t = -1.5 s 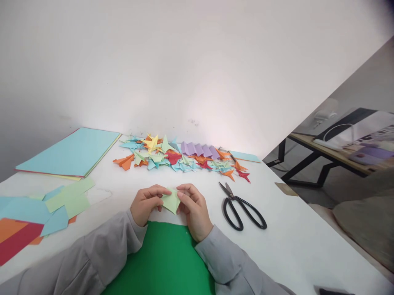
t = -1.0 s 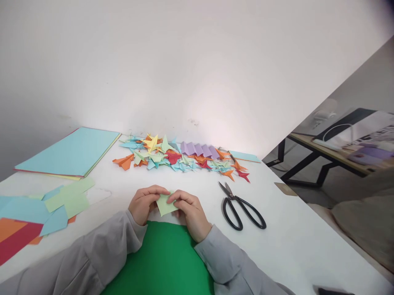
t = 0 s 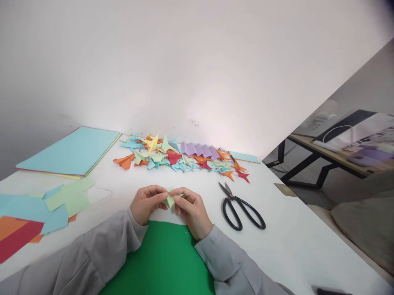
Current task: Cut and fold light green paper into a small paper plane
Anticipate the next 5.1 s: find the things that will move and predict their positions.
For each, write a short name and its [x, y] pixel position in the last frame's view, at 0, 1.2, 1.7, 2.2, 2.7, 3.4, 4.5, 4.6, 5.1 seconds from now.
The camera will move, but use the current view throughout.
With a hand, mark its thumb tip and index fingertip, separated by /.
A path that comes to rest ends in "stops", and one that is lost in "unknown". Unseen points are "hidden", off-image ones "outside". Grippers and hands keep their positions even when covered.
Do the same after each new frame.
light green folded paper: [171, 199] [173, 200] [168, 200] [170, 200] [169, 199] [168, 203] [166, 210] [166, 211] [164, 214]
left hand: [169, 193]/[168, 194] [173, 205]/[171, 192] [169, 201]/[167, 194] [169, 197]/[165, 192] [168, 194]/[168, 188] [169, 196]/[167, 196] [169, 195]/[173, 199] [170, 196]/[174, 195] [168, 192]/[175, 197]
right hand: [174, 196]/[170, 195] [179, 188]/[175, 194] [170, 198]/[170, 195] [172, 202]/[175, 193] [174, 198]/[178, 195] [171, 198]/[170, 198] [166, 200]/[171, 210] [165, 202]/[171, 212] [164, 205]/[169, 213]

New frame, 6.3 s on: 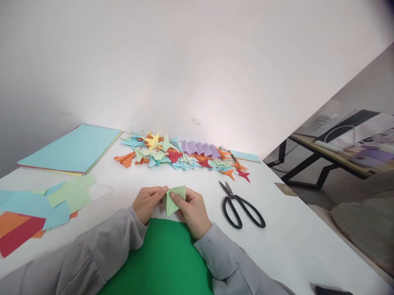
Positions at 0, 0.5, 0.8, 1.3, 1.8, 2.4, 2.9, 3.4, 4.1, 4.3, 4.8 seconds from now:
left hand: [168, 188]/[175, 194] [171, 192]/[174, 193] [172, 193]/[174, 193] [172, 197]/[172, 190] [169, 192]/[170, 189] [169, 194]/[168, 191] [168, 193]/[167, 191] [169, 191]/[168, 191] [167, 192]/[169, 191] [171, 197]/[170, 192] [166, 197]/[171, 199]
right hand: [171, 193]/[170, 195] [171, 195]/[171, 198] [170, 197]/[170, 198] [172, 193]/[172, 197] [172, 192]/[172, 197] [172, 194]/[170, 195] [170, 196]/[169, 195] [170, 196]/[168, 195] [171, 196]/[170, 196] [169, 199]/[169, 196] [173, 205]/[169, 198]

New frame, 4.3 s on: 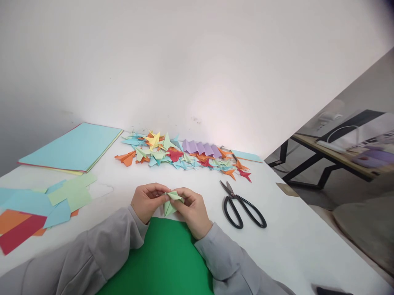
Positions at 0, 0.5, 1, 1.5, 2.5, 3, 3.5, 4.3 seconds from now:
light green folded paper: [171, 202] [174, 204] [176, 206] [175, 209] [170, 211] [176, 206] [177, 205] [173, 207]
left hand: [171, 196]/[171, 191] [167, 196]/[172, 198] [170, 200]/[176, 200] [171, 200]/[179, 201] [170, 201]/[175, 210] [169, 199]/[176, 197] [170, 197]/[172, 199] [172, 207]/[179, 209]
right hand: [170, 199]/[170, 196] [174, 204]/[170, 197] [174, 202]/[171, 200] [172, 203]/[170, 202] [168, 207]/[162, 207] [174, 202]/[171, 198] [171, 202]/[171, 202] [167, 207]/[163, 204]

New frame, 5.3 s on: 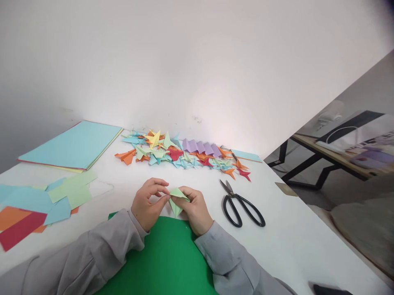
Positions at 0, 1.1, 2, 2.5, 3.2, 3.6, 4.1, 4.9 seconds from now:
light green folded paper: [177, 201] [175, 203] [170, 207] [177, 203] [169, 190] [169, 190] [167, 192] [167, 197]
left hand: [168, 194]/[170, 195] [171, 194]/[165, 190] [166, 185]/[163, 203] [172, 197]/[175, 191] [166, 187]/[165, 186] [167, 187]/[165, 187] [166, 189]/[164, 187] [172, 192]/[168, 189]
right hand: [171, 197]/[172, 199] [169, 200]/[173, 204] [166, 207]/[169, 210] [172, 197]/[173, 202] [179, 186]/[175, 200] [177, 187]/[173, 203] [172, 190]/[170, 198] [170, 193]/[172, 204]

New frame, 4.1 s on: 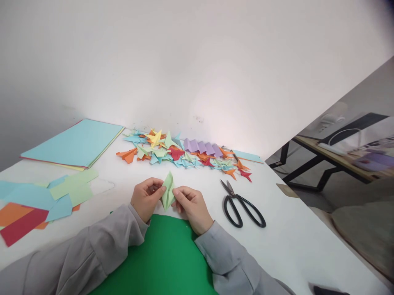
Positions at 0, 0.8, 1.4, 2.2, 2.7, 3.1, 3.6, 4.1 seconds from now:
light green folded paper: [168, 191] [168, 196] [174, 207] stops
left hand: [167, 188]/[165, 186] [173, 192]/[169, 188] [173, 197]/[174, 184] [168, 194]/[171, 193] [168, 192]/[171, 192] [168, 194]/[172, 191] [166, 189]/[170, 190] [165, 186]/[169, 190]
right hand: [173, 190]/[171, 197] [171, 192]/[173, 203] [173, 199]/[182, 208] [173, 199]/[173, 200] stops

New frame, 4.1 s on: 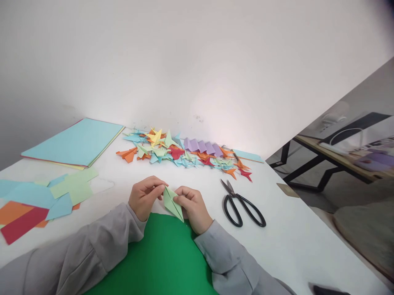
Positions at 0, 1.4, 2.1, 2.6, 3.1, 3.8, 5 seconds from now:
light green folded paper: [172, 203] [165, 202] [165, 202] [165, 201] [164, 203] [169, 192] [173, 207]
left hand: [165, 186]/[169, 189] [170, 185]/[166, 197] [169, 183]/[168, 195] [171, 188]/[163, 196] [164, 180]/[162, 196] [176, 194]/[173, 191] [180, 211]/[177, 196]
right hand: [173, 198]/[174, 201] [169, 194]/[170, 201] [168, 195]/[169, 201] [169, 194]/[170, 201] [167, 197]/[169, 203] [174, 189]/[173, 195] [179, 185]/[183, 203]

